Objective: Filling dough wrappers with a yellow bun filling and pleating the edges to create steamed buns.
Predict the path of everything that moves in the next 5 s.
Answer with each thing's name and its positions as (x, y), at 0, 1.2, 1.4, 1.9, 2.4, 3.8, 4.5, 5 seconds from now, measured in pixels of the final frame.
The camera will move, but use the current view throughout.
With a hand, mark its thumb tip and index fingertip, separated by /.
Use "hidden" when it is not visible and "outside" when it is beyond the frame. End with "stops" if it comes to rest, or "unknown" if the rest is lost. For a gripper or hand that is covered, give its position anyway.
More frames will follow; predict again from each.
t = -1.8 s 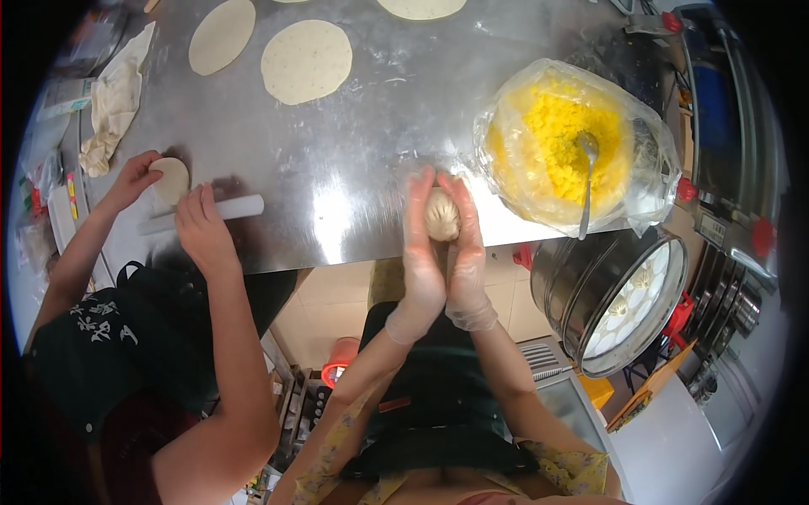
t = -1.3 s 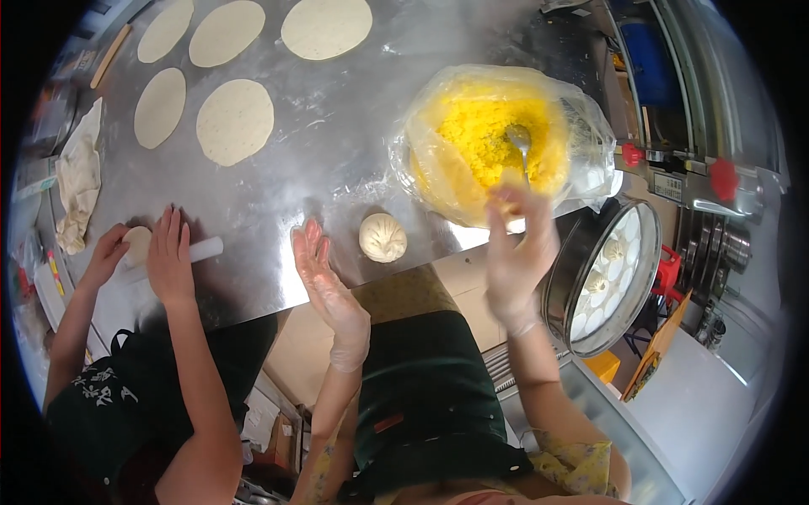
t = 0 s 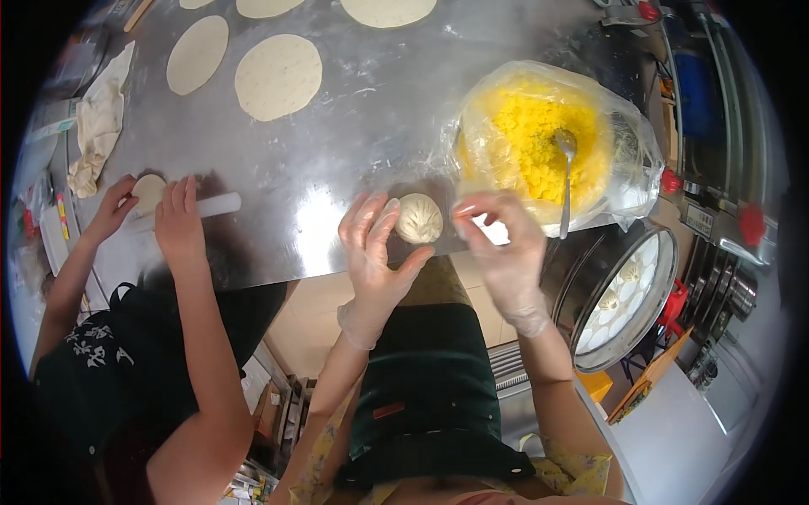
pleated dough bun: (418, 218) (418, 218) (414, 221) (415, 220) hidden (627, 288) (634, 293) (634, 293)
left hand: (427, 245)/(397, 205) (412, 254)/(397, 185) (389, 276)/(379, 194) (358, 244)/(336, 193) (347, 220)/(333, 190) (299, 177)/(280, 163) (371, 189)/(358, 171) (354, 166)/(337, 144)
right hand: (464, 218)/(472, 206) (465, 243)/(459, 198) (480, 218)/(450, 186) (433, 254)/(457, 194) (408, 222)/(413, 210) (616, 297)/(633, 286) (545, 288)/(553, 267) (321, 18)/(332, 3)

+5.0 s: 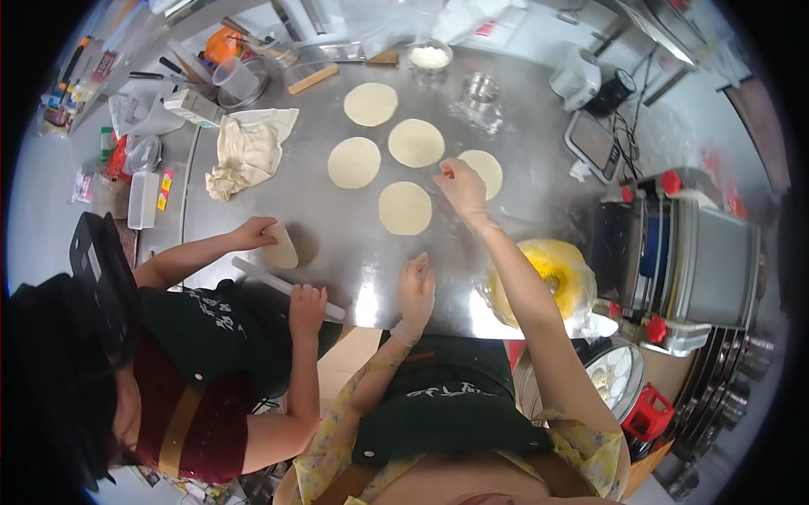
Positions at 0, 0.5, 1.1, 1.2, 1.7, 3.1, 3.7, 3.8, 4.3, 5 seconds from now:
round dough wrapper: (370, 104) (372, 110) (357, 109) (348, 113) (453, 236) (496, 294) (490, 285) (492, 286) (510, 285) (531, 283)
metal spoon: (552, 287) hidden hidden hidden hidden (556, 287) (535, 284) (534, 283) (547, 296) (549, 302)
left hand: (429, 274)/(423, 258) (399, 257)/(393, 247) (386, 239)/(379, 232) (369, 217)/(368, 208) (429, 208)/(458, 188) (482, 264)/(507, 257) (467, 266)/(486, 259) (472, 266)/(493, 260) unknown
right hand: (435, 178)/(442, 168) (387, 102)/(397, 97) (361, 107)/(362, 101) (358, 113)/(357, 105) (511, 222)/(515, 206) (549, 306)/(552, 299) (529, 288)/(525, 277) (528, 288)/(524, 278) (540, 310)/(534, 303) (534, 329)/(543, 309)

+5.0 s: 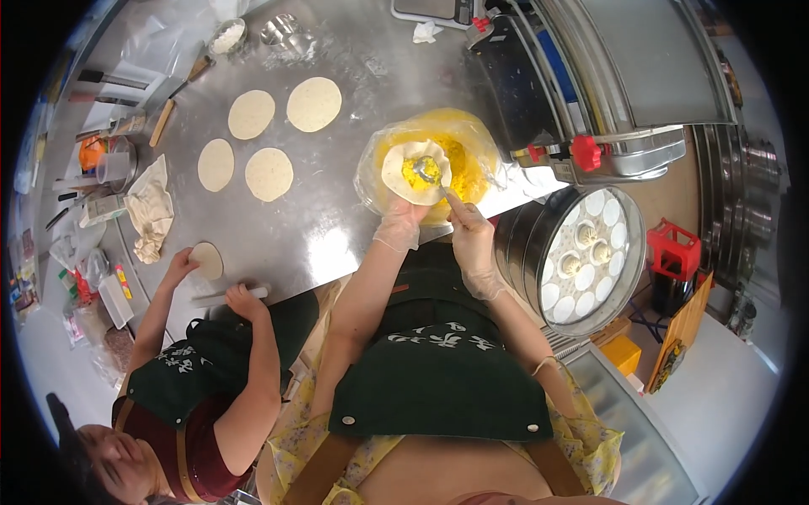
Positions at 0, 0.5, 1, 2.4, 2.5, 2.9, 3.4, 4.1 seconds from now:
round dough wrapper: (416, 172) (376, 167) (370, 177) (431, 167) (425, 169) (422, 168) (421, 173) (416, 170)
metal spoon: (437, 182) (454, 203) (462, 169) (444, 177) (450, 180) (439, 182) (449, 168) (439, 181)
left hand: (401, 153)/(425, 144) (365, 145)/(373, 155) (350, 161)/(368, 152) (413, 147)/(432, 142) (410, 146)/(430, 140) (408, 145)/(428, 141) (407, 148)/(430, 144) (397, 152)/(422, 143)
right hand: (455, 217)/(451, 191) (474, 229)/(467, 210) (469, 198)/(465, 181) (453, 217)/(454, 186) (454, 215)/(454, 184) (457, 214)/(454, 195) (470, 209)/(460, 183) (458, 221)/(454, 191)

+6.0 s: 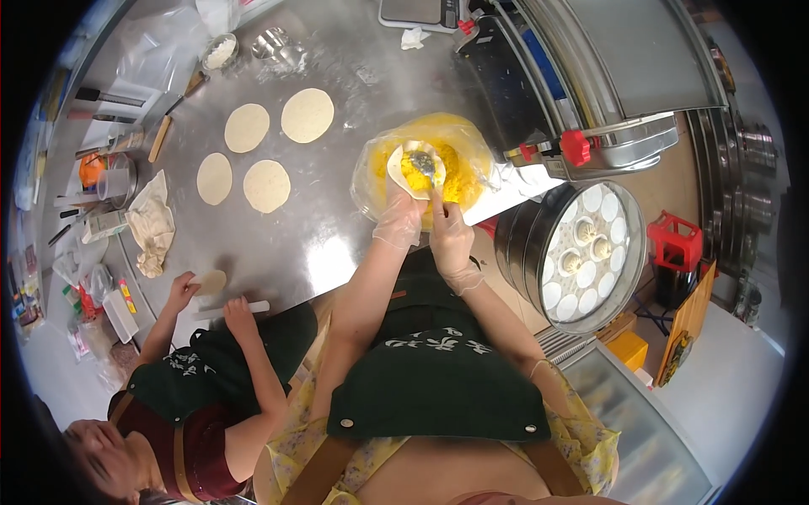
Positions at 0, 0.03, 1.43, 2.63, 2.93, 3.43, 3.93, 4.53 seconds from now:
round dough wrapper: (416, 169) (414, 169) (370, 180) (376, 183) (371, 185) (372, 186) (409, 175) (407, 172)
metal spoon: (432, 178) (432, 178) (441, 189) (458, 179) (458, 177) (444, 187) (424, 186) (429, 195)
left hand: (396, 149)/(413, 143) (396, 149)/(414, 144) (350, 159)/(363, 153) (354, 161)/(372, 156) (352, 165)/(370, 156) (353, 164)/(370, 159) (385, 157)/(406, 146) (390, 154)/(410, 144)
right hand: (443, 218)/(439, 190) (443, 217)/(440, 190) (454, 203)/(447, 193) (467, 201)/(465, 184) (469, 202)/(465, 186) (457, 203)/(451, 192) (437, 226)/(431, 197) (453, 223)/(444, 204)

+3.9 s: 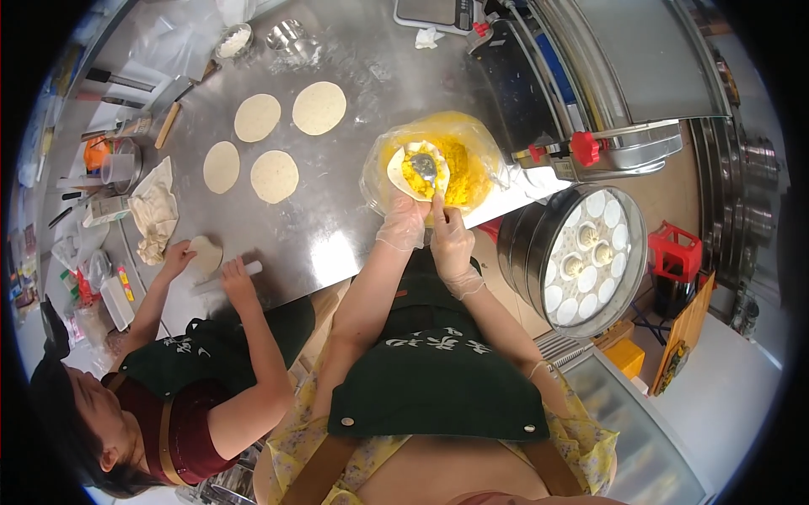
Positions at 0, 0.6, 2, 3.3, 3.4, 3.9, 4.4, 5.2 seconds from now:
round dough wrapper: (418, 172) (417, 168) (409, 175) (414, 189) (416, 190) (419, 192) (423, 192) (435, 188)
metal spoon: (434, 183) (438, 191) (456, 162) stops
left hand: (396, 153)/(417, 143) (400, 150)/(421, 141) (383, 156)/(409, 137) (392, 163)/(422, 147) (396, 160)/(425, 144) (406, 160)/(435, 145) (411, 158)/(437, 146) (446, 176)/(441, 160)
right hand: (444, 223)/(440, 194) (460, 221)/(452, 202) (443, 198)/(448, 191) (455, 204)/(456, 185) (454, 204)/(455, 185) (457, 203)/(456, 181) (463, 197)/(457, 173) (464, 201)/(467, 179)

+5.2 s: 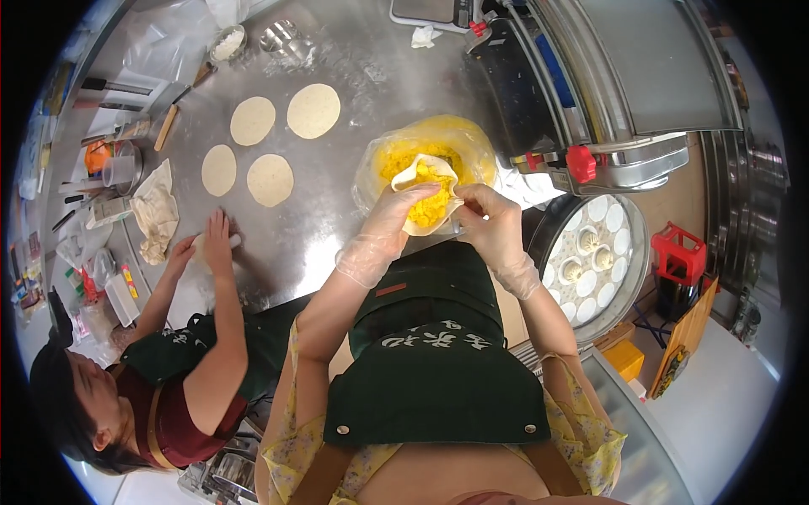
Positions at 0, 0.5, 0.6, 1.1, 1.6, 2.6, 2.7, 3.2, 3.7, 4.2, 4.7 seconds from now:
left hand: (437, 185)/(434, 166) (442, 190)/(440, 172) (443, 192)/(441, 173) (435, 173)/(441, 169) (437, 181)/(448, 171) (424, 200)/(423, 178) (423, 201)/(421, 178) (423, 196)/(423, 176) (422, 202)/(423, 180) (420, 206)/(419, 185) (424, 202)/(430, 179)
right hand: (455, 210)/(459, 187) (455, 208)/(455, 186) (455, 206)/(455, 184) (450, 209)/(448, 193) (450, 207)/(448, 188) (442, 214)/(439, 204) (441, 216)/(439, 205) (443, 219)/(441, 208) (437, 218)/(437, 208) stops

